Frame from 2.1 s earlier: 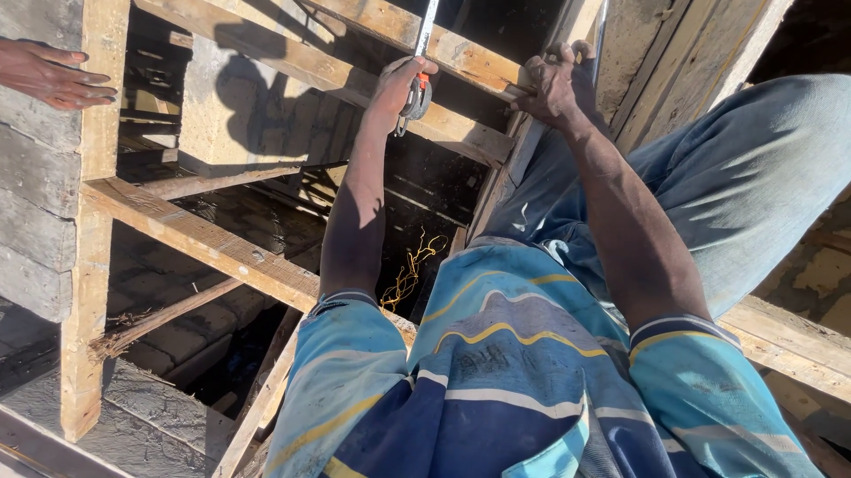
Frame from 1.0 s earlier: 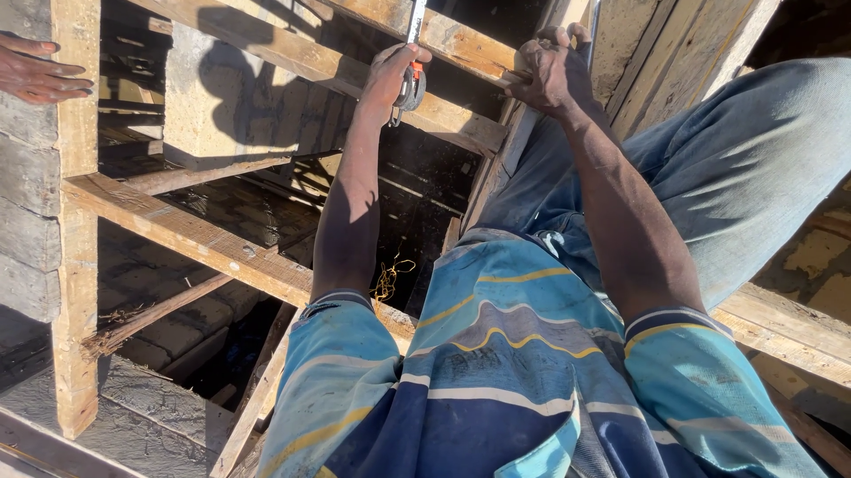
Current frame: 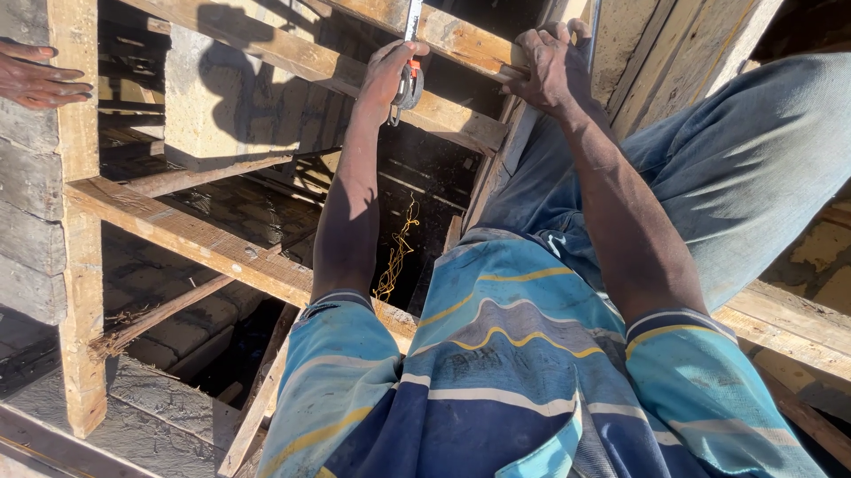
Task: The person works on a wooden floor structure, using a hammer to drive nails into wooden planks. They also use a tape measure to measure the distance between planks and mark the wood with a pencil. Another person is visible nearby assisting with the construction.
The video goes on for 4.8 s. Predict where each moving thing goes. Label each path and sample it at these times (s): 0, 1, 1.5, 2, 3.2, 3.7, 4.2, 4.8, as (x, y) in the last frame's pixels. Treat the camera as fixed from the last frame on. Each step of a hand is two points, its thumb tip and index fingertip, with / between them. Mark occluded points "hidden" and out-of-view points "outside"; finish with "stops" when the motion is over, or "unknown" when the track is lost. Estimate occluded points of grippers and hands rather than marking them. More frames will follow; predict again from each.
tape measure: (408, 86) (449, 118) (500, 189) (534, 204) hidden hidden hidden hidden
left hand: (412, 43)/(430, 54) (464, 82)/(459, 98) (512, 155)/(508, 171) (562, 149)/(544, 178) outside outside outside outside
right hand: (498, 91)/(516, 49) outside/(512, 6) outside (612, 11)/(598, 7) unknown

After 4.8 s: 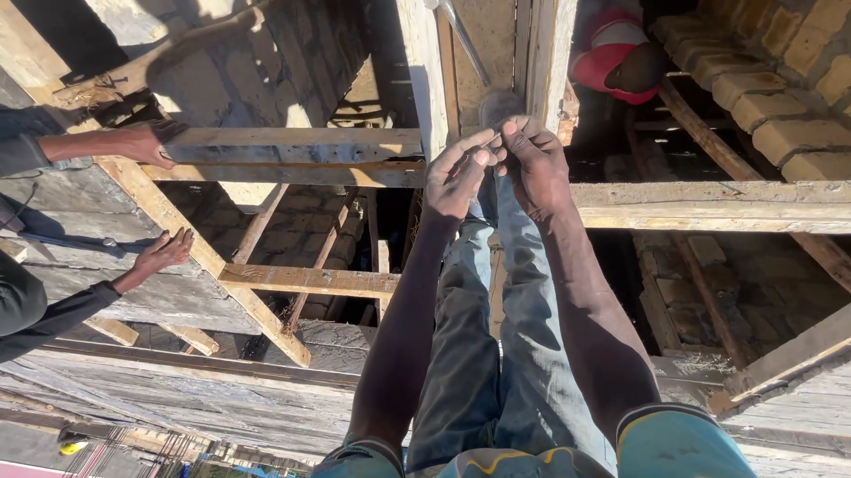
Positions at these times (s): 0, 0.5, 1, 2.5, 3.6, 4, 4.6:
steel claw hammer: (461, 36) hidden hidden (464, 194) (527, 197) (546, 209) (462, 176)
left hand: (493, 153)/(496, 129) (381, 180)/(397, 190) (421, 152)/(428, 145) (423, 115)/(418, 129) (422, 126)/(417, 138) (424, 131)/(413, 139) (420, 124)/(410, 134)

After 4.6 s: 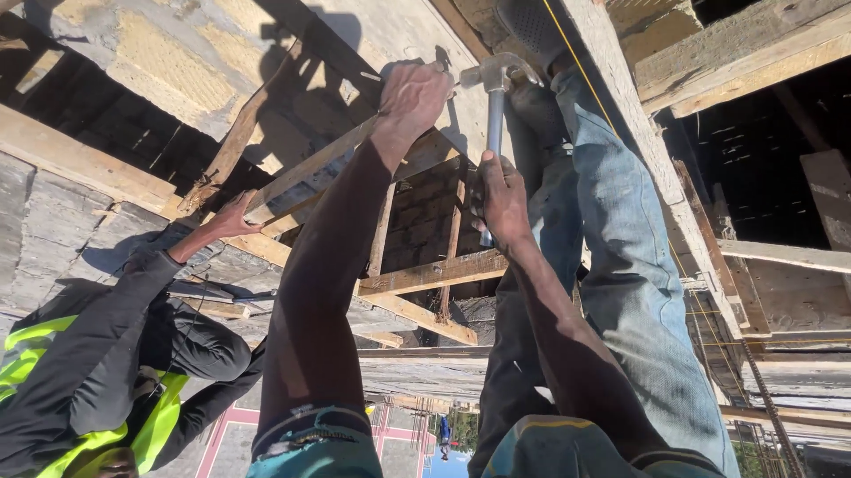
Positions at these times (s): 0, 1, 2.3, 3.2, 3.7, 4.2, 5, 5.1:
steel claw hammer: (495, 126) (488, 141) (571, 133) (521, 106) (546, 93) (547, 113) (561, 127) (495, 132)
metal nail: (455, 85) (438, 97) stops
left hand: (436, 80)/(428, 100) (361, 18)/(353, 18) outside (375, 10)/(339, 18) (373, 7)/(350, 20) (380, 10)/(361, 32) (381, 7)/(369, 35) (386, 11)/(372, 25)
right hand: (504, 148)/(500, 177) (511, 155)/(504, 181) (547, 171)/(537, 204) (556, 116)/(558, 132) (569, 113)/(570, 117) (542, 136)/(539, 148) (523, 170)/(561, 132) (512, 166)/(540, 125)

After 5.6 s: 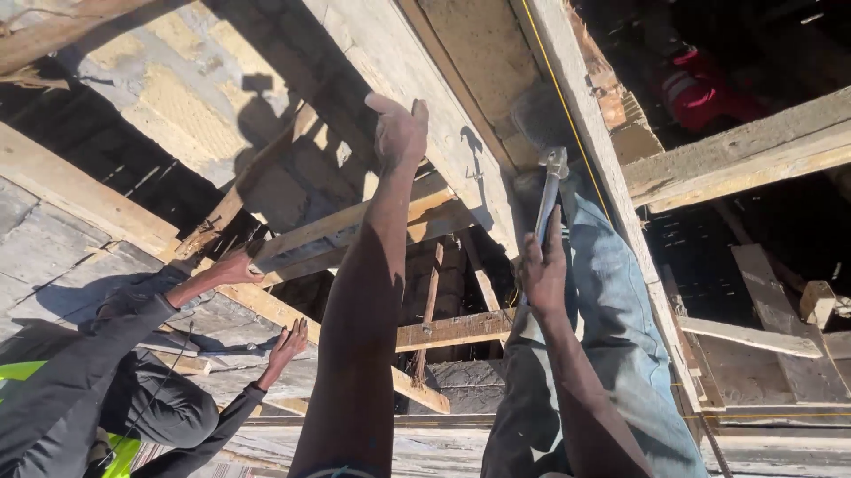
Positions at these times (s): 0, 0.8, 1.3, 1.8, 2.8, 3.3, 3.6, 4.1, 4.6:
steel claw hammer: (548, 200) (496, 231) (542, 207) (508, 212) (499, 245) (502, 231) (511, 221) (655, 191) (724, 217)
left hand: (420, 103)/(407, 121) (431, 125)/(417, 139) (426, 110)/(405, 121) (423, 98)/(409, 121) (408, 161)/(401, 173) (414, 166)/(409, 172) (414, 171)/(410, 175) (420, 163)/(420, 170) (423, 168)/(420, 182)
right hand: (522, 240)/(545, 209) (493, 264)/(507, 231) (517, 233)/(551, 213) (507, 255)/(516, 218) (562, 250)/(528, 255) (542, 248)/(541, 224) (537, 232)/(541, 230) (613, 227)/(591, 234) (650, 233)/(621, 240)

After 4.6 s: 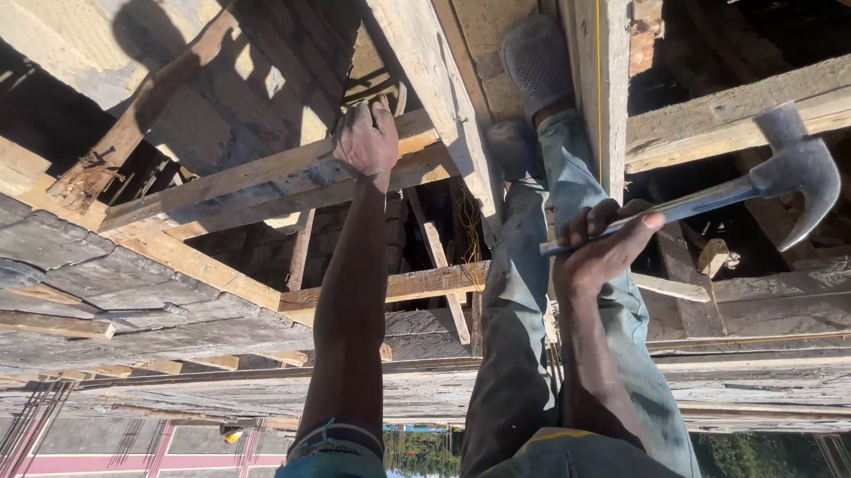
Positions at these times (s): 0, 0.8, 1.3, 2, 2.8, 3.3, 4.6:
steel claw hammer: (705, 200) (549, 181) (548, 167) (551, 186) (565, 169) (558, 164) hidden
left hand: (382, 111)/(377, 127) (385, 113)/(377, 128) (381, 110)/(376, 121) (389, 134)/(405, 157) (514, 204)/(519, 193) (505, 148)/(504, 147) outside
right hand: (631, 211)/(598, 214) (546, 210)/(527, 233) (530, 194)/(507, 214) (529, 217)/(534, 231) (532, 207)/(534, 221) (539, 206)/(550, 218) outside

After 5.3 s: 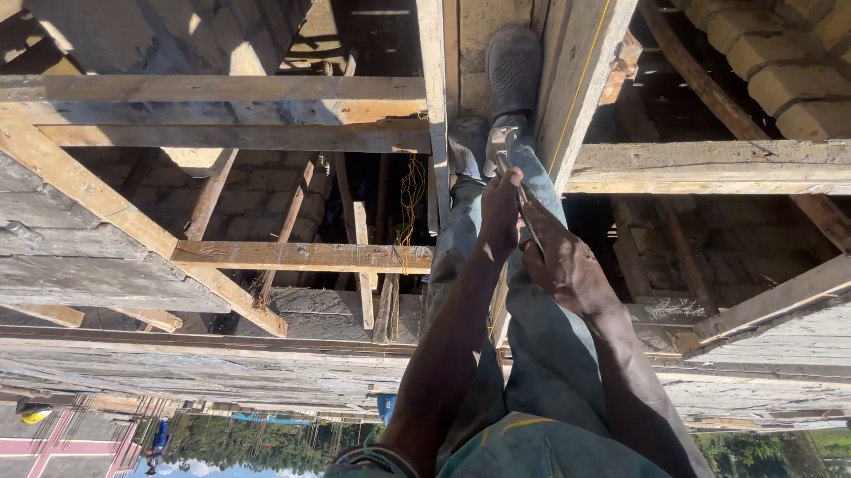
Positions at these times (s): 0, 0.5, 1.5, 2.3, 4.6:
steel claw hammer: (512, 186) (497, 208) (523, 26) (539, 54) outside
left hand: (522, 173)/(523, 183) (510, 210)/(508, 224) (501, 31)/(515, 40) (522, 40)/(532, 46) outside
right hand: (529, 248)/(522, 208) (511, 261)/(512, 228) unknown

